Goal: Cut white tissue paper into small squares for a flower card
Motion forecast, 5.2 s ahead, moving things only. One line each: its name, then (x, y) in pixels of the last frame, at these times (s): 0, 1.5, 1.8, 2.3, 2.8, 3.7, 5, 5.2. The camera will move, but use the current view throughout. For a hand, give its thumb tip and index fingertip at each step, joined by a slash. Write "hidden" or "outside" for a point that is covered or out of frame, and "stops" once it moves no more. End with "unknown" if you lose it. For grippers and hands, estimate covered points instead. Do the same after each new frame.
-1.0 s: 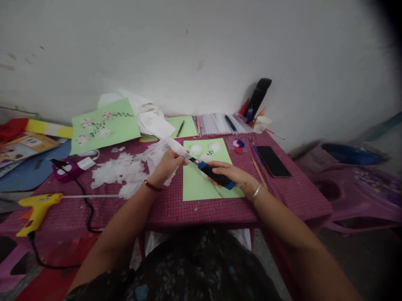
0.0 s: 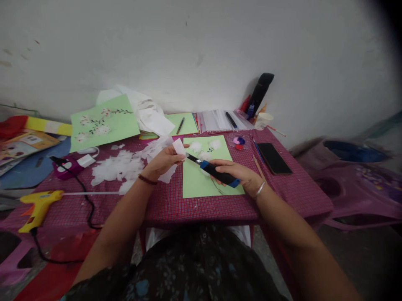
left hand: (187, 157)/(190, 149) (185, 150)/(188, 156) (185, 149)/(193, 156) (182, 149)/(179, 159) (182, 147)/(183, 155) stops

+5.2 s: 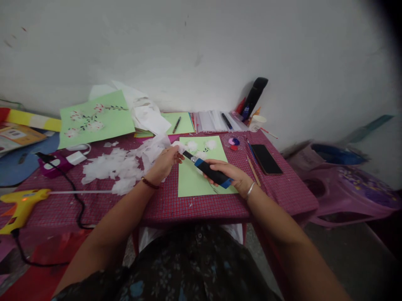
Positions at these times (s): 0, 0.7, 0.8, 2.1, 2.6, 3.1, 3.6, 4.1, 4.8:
strip of white tissue paper: (178, 147) (182, 150) (182, 151) (183, 157) (184, 154) (182, 153) (181, 151) (183, 154) (184, 155)
left hand: (180, 146)/(180, 153) (182, 151)/(185, 155) (182, 151)/(186, 156) (182, 165)/(186, 166) (182, 146)/(190, 156) (177, 146)/(183, 149) (179, 148)/(182, 148) (183, 154)/(184, 155) (182, 146)/(185, 152)

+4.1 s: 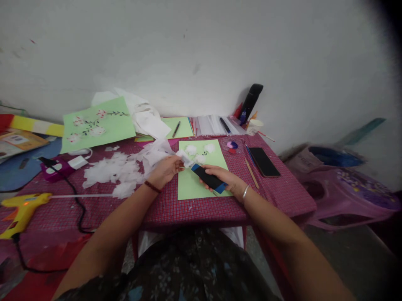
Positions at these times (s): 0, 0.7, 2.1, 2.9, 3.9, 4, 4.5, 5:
strip of white tissue paper: (183, 157) (183, 158) (178, 151) (181, 158) stops
left hand: (183, 158)/(183, 158) (181, 149)/(185, 155) (184, 156)/(180, 158) (186, 161)/(178, 166) (182, 163)/(174, 167) (181, 163)/(174, 167) (187, 161)/(181, 166) (184, 166)/(182, 166)

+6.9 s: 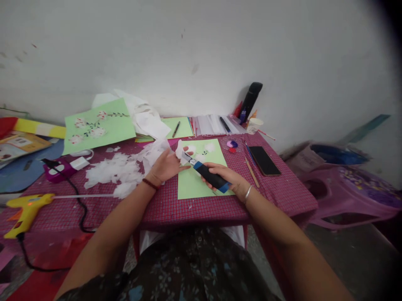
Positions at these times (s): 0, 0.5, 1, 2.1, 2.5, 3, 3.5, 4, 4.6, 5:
blue and black utility knife: (206, 172) (207, 168) (225, 174) (240, 185) (239, 188) (220, 185) (216, 189) stops
strip of white tissue paper: (181, 152) (175, 151) (185, 187) (186, 167) (187, 189) (191, 186) (189, 187) (192, 187) (192, 188) (190, 190)
left hand: (174, 149)/(188, 150) (183, 157)/(186, 149) (194, 198)/(212, 215) (190, 177)/(185, 176) (183, 190)/(187, 182) (193, 190)/(193, 181) (193, 189)/(190, 194) (194, 187)/(191, 192) (192, 195)/(199, 186) (194, 202)/(199, 185)
right hand: (208, 171)/(201, 169) (208, 166)/(203, 164) (227, 176)/(221, 171) (242, 186)/(234, 184) (240, 191)/(229, 185) (226, 191)/(220, 181) (222, 193)/(215, 186) stops

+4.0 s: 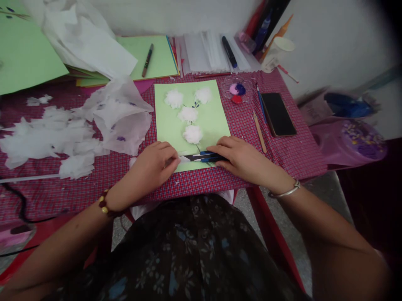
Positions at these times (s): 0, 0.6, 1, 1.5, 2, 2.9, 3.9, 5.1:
blue and black utility knife: (211, 156) (212, 157) (213, 157) (212, 169) (211, 165) (234, 162) (236, 165) (233, 162)
strip of white tissue paper: (176, 159) (176, 161) (174, 161) (173, 167) (164, 160) (185, 160) (197, 165) (195, 167)
left hand: (179, 159)/(176, 165) (176, 170)/(185, 158) (180, 175)/(186, 154) (187, 178)/(189, 158) (157, 165)/(164, 157) (175, 171)/(174, 170) (196, 185)/(198, 173) (187, 164)/(188, 168)
right hand: (217, 160)/(207, 153) (217, 160)/(206, 154) (216, 161)/(205, 154) (220, 176)/(210, 164) (219, 172)/(210, 159) (239, 168)/(231, 155) (244, 169)/(232, 158) (239, 166)/(227, 156)

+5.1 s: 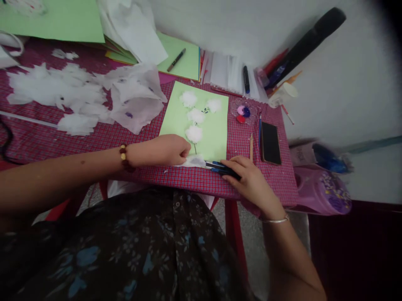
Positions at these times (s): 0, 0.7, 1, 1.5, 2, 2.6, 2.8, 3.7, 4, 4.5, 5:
blue and black utility knife: (221, 169) (219, 159) (216, 157) (217, 157) (217, 159) (213, 172) (215, 168) (219, 167) (216, 164) (213, 162) (213, 158)
strip of white tissue paper: (187, 162) (187, 156) (185, 156) (173, 158) (176, 156) (172, 159) (174, 158) (179, 157) (171, 156) stops
left hand: (180, 157)/(180, 161) (178, 152)/(179, 157) (180, 152)/(180, 156) (193, 152)/(191, 154) (191, 150)/(187, 146) (189, 147)/(180, 150) (189, 147)/(180, 150) (185, 147)/(187, 147) (178, 129)/(176, 133) (181, 150)/(175, 148) (182, 153)/(176, 147)
right hand: (226, 174)/(218, 162) (223, 163)/(214, 154) (219, 161)/(212, 152) (219, 161)/(212, 151) (219, 162)/(211, 153) (218, 179)/(213, 168) (221, 176)/(215, 164) (221, 174)/(216, 163) (219, 171)/(214, 161) (216, 168)/(211, 158) (217, 163)/(210, 154)

